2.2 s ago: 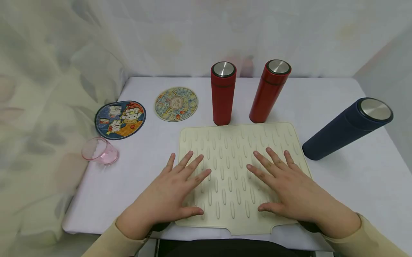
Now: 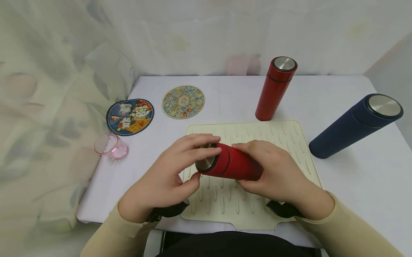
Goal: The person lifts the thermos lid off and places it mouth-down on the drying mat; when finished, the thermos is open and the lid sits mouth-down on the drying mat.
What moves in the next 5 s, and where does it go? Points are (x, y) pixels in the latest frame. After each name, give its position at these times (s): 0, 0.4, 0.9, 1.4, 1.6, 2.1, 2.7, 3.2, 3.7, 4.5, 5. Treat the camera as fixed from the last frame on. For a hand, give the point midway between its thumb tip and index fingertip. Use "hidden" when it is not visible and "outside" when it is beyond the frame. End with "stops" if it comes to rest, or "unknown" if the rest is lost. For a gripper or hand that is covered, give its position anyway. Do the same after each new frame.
matte red thermos body: (245, 164) (244, 169) (244, 165) (238, 167) (241, 165) (238, 167) (239, 166) (240, 166) (242, 165) (242, 131) (231, 94)
matte red steel-topped lid: (212, 159) (210, 165) (213, 161) (207, 165) (209, 162) (206, 165) (208, 161) (208, 155) (210, 155) (189, 147) (193, 148)
left hand: (203, 162) (207, 165) (206, 170) (204, 160) (206, 166) (205, 159) (202, 164) (208, 149) (206, 159) (186, 147) (193, 150)
right hand: (231, 165) (231, 170) (233, 167) (230, 168) (232, 166) (229, 168) (229, 168) (229, 168) (231, 167) (240, 124) (230, 89)

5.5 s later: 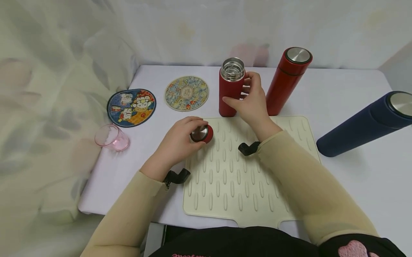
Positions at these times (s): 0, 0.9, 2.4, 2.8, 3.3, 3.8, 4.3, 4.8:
glossy red thermos body: (282, 90) (282, 90) (281, 90) (281, 89) (280, 104) (259, 139) (256, 151) (255, 155)
glossy red steel-topped lid: (296, 61) (296, 61) (296, 60) (295, 60) (299, 69) (253, 114) (232, 134) (224, 146)
left hand: (201, 134) (207, 131) (190, 170) (189, 169) (193, 168) (203, 155) (220, 140) (222, 149)
right hand: (228, 85) (231, 97) (283, 83) (282, 82) (280, 96) (256, 135) (246, 148) (240, 153)

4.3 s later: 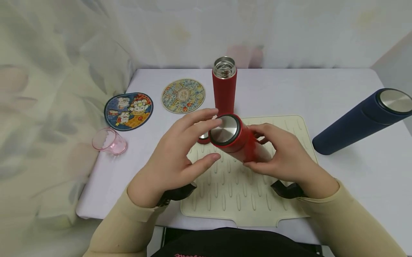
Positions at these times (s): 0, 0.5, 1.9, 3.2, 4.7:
glossy red steel-topped lid: (228, 133) (220, 144) (215, 145) stops
left hand: (217, 139) (219, 148) (217, 147) (207, 151) (215, 143)

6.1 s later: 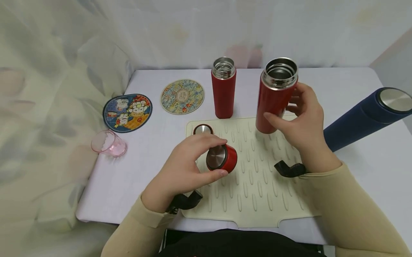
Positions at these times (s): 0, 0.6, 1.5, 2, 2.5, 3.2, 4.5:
glossy red thermos body: (274, 99) (278, 83) (279, 87) stops
glossy red steel-topped lid: (221, 158) (229, 166) (239, 158) (247, 147) stops
left hand: (222, 159) (231, 168) (241, 160) (249, 146) (250, 147) (245, 149) (227, 174)
right hand: (272, 97) (278, 76) (279, 81) (278, 82) (278, 84) (279, 87) (320, 133)

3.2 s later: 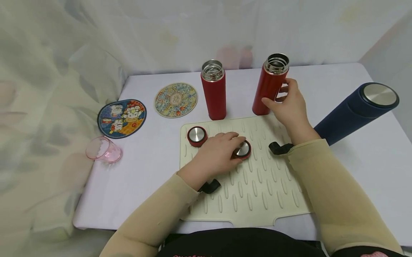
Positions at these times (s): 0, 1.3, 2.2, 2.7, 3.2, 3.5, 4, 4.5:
navy blue thermos body: (336, 124) (336, 124) (337, 124) (335, 125) (310, 141) (292, 153) (265, 168) (254, 174)
navy blue steel-topped lid: (375, 99) (375, 99) (376, 100) (374, 101) (328, 118) (297, 130) (239, 153) (221, 170)
left hand: (239, 150) (221, 176) (215, 177) (215, 177) (215, 174) (215, 170) (207, 163) (213, 177)
right hand: (269, 86) (310, 131) (345, 122) (344, 120) unknown

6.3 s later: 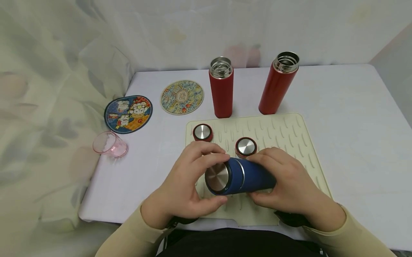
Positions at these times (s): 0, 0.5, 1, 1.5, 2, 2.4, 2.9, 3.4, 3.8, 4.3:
navy blue thermos body: (260, 176) (262, 174) (261, 174) (262, 174) (261, 175) (261, 174) (262, 174) (259, 169) (283, 153) (326, 138)
navy blue steel-topped lid: (224, 176) (228, 177) (225, 178) (227, 178) (225, 178) (227, 177) (226, 177) (214, 174) (214, 180) (215, 171)
left hand: (225, 178) (222, 182) (225, 183) (220, 183) (225, 178) (219, 184) (225, 182) (212, 177) (214, 181) (216, 172)
right hand: (244, 178) (244, 176) (245, 177) (244, 175) (244, 177) (244, 176) (245, 176) (254, 169) (280, 154) (325, 140)

